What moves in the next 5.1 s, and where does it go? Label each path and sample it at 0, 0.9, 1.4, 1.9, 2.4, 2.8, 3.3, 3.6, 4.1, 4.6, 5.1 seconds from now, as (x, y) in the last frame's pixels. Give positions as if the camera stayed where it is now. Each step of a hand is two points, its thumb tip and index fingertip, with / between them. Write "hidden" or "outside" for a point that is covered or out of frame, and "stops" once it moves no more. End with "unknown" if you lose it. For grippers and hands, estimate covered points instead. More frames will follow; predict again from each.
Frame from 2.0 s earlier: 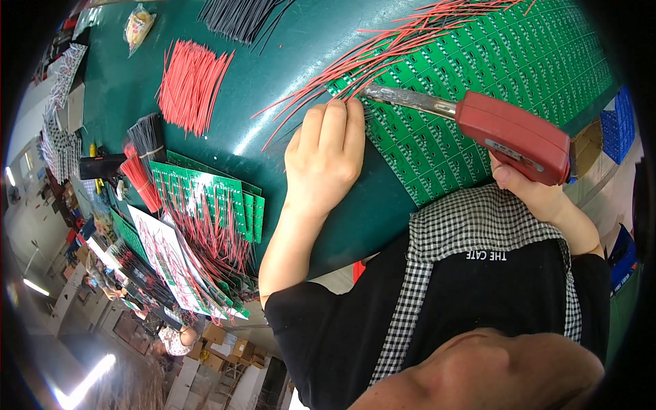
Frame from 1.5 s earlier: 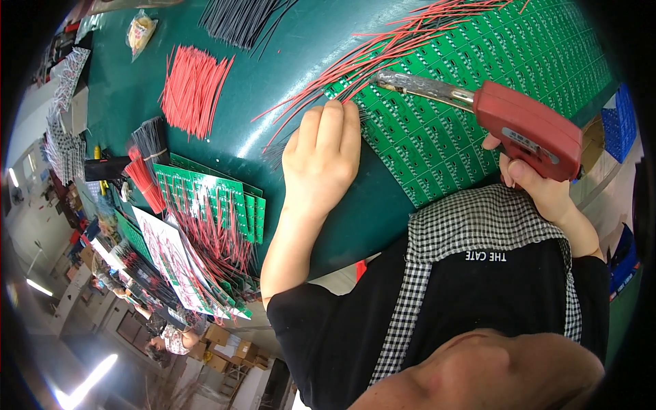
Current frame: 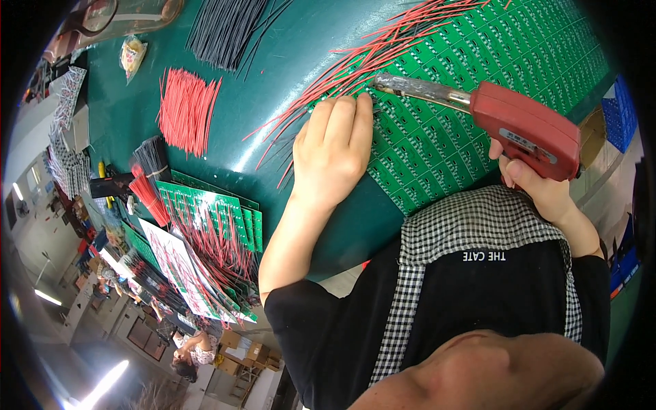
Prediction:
red soldering gun: (504, 118) (516, 114) (512, 115) (508, 121) (528, 113) (521, 119) (505, 122) (525, 114) (522, 112) (514, 115) (529, 110)
small bunch of black wires: (373, 120) (372, 114) (383, 105) (386, 108) (386, 108) (381, 117) (382, 121) (382, 117) (391, 111) (395, 107) (392, 105)
left hand: (356, 119)/(360, 97) (351, 121)/(355, 96) (365, 112)/(370, 86) (365, 112)/(370, 89) (365, 112)/(369, 87) (364, 114)/(371, 90) (362, 114)/(367, 91) (362, 113)/(366, 88) (369, 106)/(375, 82) (374, 103)/(378, 78) (372, 103)/(376, 75)
right hand: (506, 165)/(496, 132) (514, 163)/(505, 117) (517, 160)/(504, 132) (513, 166)/(505, 138) (529, 163)/(520, 115) (523, 164)/(512, 133) (511, 167)/(501, 139) (526, 166)/(518, 114) (528, 159)/(517, 113) (519, 158)/(508, 126) (532, 159)/(524, 110)

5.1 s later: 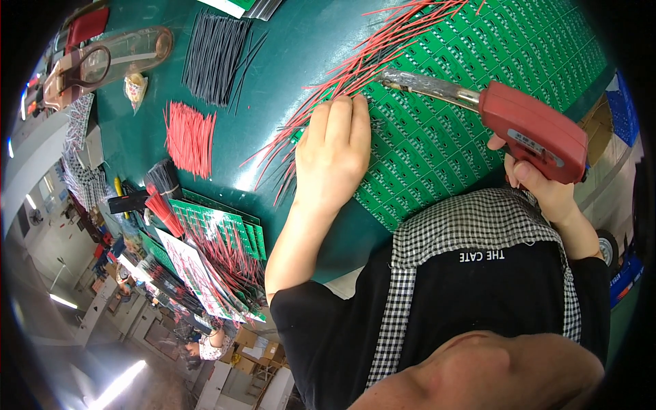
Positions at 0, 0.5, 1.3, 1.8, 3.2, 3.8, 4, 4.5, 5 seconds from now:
red soldering gun: (512, 119) (515, 113) (522, 120) (522, 118) (533, 112) (535, 111) (537, 106) (553, 111) (559, 114)
small bunch of black wires: (373, 124) (386, 113) (389, 112) hidden hidden hidden hidden hidden hidden
left hand: (355, 123)/(355, 97) (366, 113)/(370, 88) (365, 114)/(367, 86) (376, 108)/(382, 80) (392, 98)/(398, 72) (393, 92)/(398, 66) (390, 82)/(396, 62) (344, 68)/(349, 37) (207, 77)/(147, 83)
right hand: (515, 171)/(507, 119) (519, 161)/(508, 125) (517, 171)/(508, 127) (522, 166)/(516, 126) (534, 159)/(525, 121) (536, 157)/(527, 126) (538, 153)/(528, 122) (546, 153)/(539, 114) (554, 157)/(548, 114)

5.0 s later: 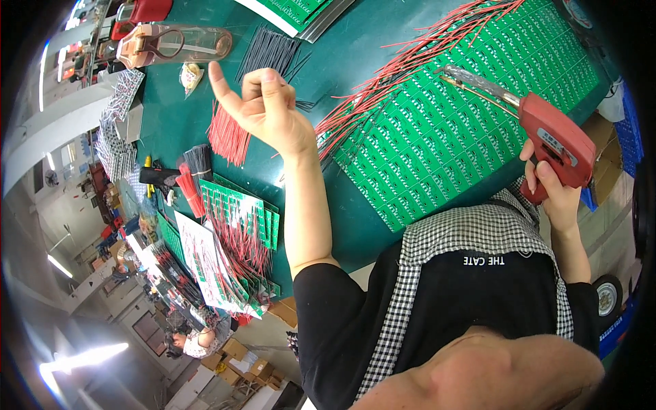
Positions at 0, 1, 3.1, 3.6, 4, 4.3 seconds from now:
red soldering gun: (544, 125) (561, 115) (529, 130) (526, 139) (539, 133) (543, 129)
left hand: (268, 71)/(218, 65) (524, 158)/(526, 162) (407, 110)/(414, 91) (408, 112)/(412, 92) unknown
right hand: (541, 162)/(536, 128) (544, 172)/(577, 101) (525, 171)/(519, 138) (520, 173)/(517, 128) (530, 172)/(523, 132) (533, 168)/(527, 135)

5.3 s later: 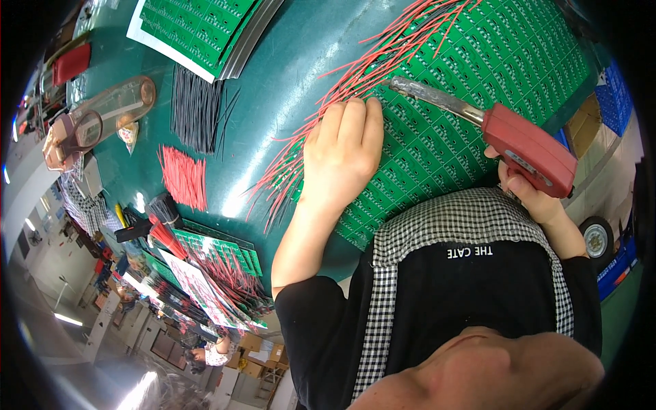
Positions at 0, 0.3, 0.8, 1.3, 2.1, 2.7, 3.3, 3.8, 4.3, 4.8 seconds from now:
red soldering gun: (512, 137) (522, 133) (514, 135) (524, 131) (517, 124) (548, 140) (550, 115) (551, 118) (547, 129) (537, 124)
left hand: (364, 125)/(370, 102) (374, 120)/(377, 98) (377, 113)/(382, 89) (376, 112)/(381, 87) (387, 98)/(393, 74) (374, 100)/(382, 75) (373, 89)/(379, 79) (382, 100)/(393, 81) (383, 101)/(394, 80) (394, 101)/(403, 80)
right hand: (502, 181)/(493, 148) (512, 177)/(502, 140) (507, 180)/(503, 154) (516, 177)/(507, 136) (515, 168)/(508, 139) (542, 180)/(546, 144) (546, 157)/(544, 121) (541, 165)/(542, 116) (532, 168)/(528, 111) (528, 164)/(522, 122)

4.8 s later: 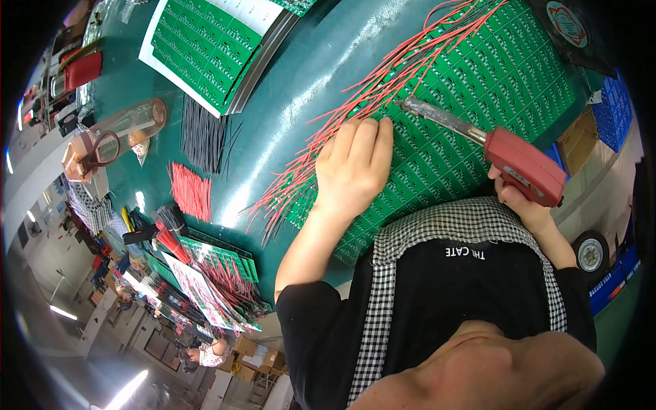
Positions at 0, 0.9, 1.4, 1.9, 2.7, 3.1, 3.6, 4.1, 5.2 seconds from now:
red soldering gun: (510, 157) (506, 153) (527, 146) (512, 147) (551, 147) (548, 147) (545, 147) (514, 147) (551, 148)
left hand: (375, 138)/(382, 120) (383, 128)/(385, 105) (384, 119)/(392, 100) (391, 113)/(400, 94) (397, 106)/(403, 89) (392, 98)/(394, 82) (389, 90)/(386, 84) (390, 112)/(396, 98) (388, 112)/(395, 99)
right hand: (498, 194)/(496, 155) (497, 190)/(496, 152) (515, 186)/(507, 148) (503, 185)/(501, 154) (540, 186)/(533, 138) unknown

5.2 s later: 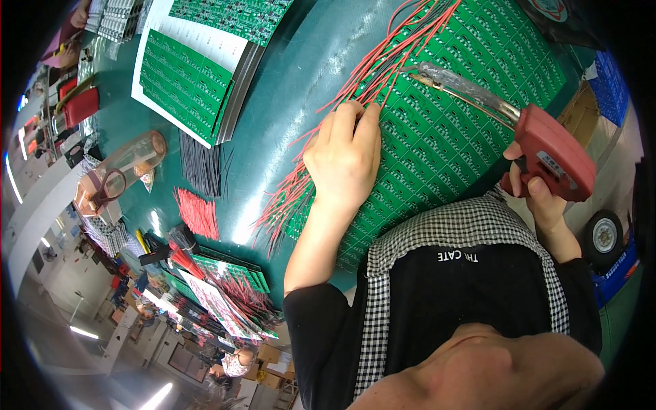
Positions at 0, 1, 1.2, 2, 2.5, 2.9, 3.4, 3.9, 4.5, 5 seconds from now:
red soldering gun: (541, 139) (512, 134) (511, 133) (565, 143) (505, 123) (507, 123) (561, 133) (559, 104) (559, 105) (571, 141)
left hand: (369, 124)/(373, 110) (383, 96)/(379, 92) (383, 100)/(380, 96) (398, 90)/(393, 89) (383, 92)/(376, 90) (385, 93)/(377, 91) (384, 86)/(375, 87) (221, 147)/(211, 152) (205, 145)/(206, 141) (217, 169)/(216, 163)
right hand: (535, 184)/(521, 127) (505, 176)/(499, 140) (506, 176)/(499, 142) (547, 172)/(544, 133) (503, 162)/(501, 136) (503, 163)/(502, 130) (545, 164)/(545, 127) (550, 135)/(544, 103) (525, 113)/(514, 86) (558, 174)/(560, 141)

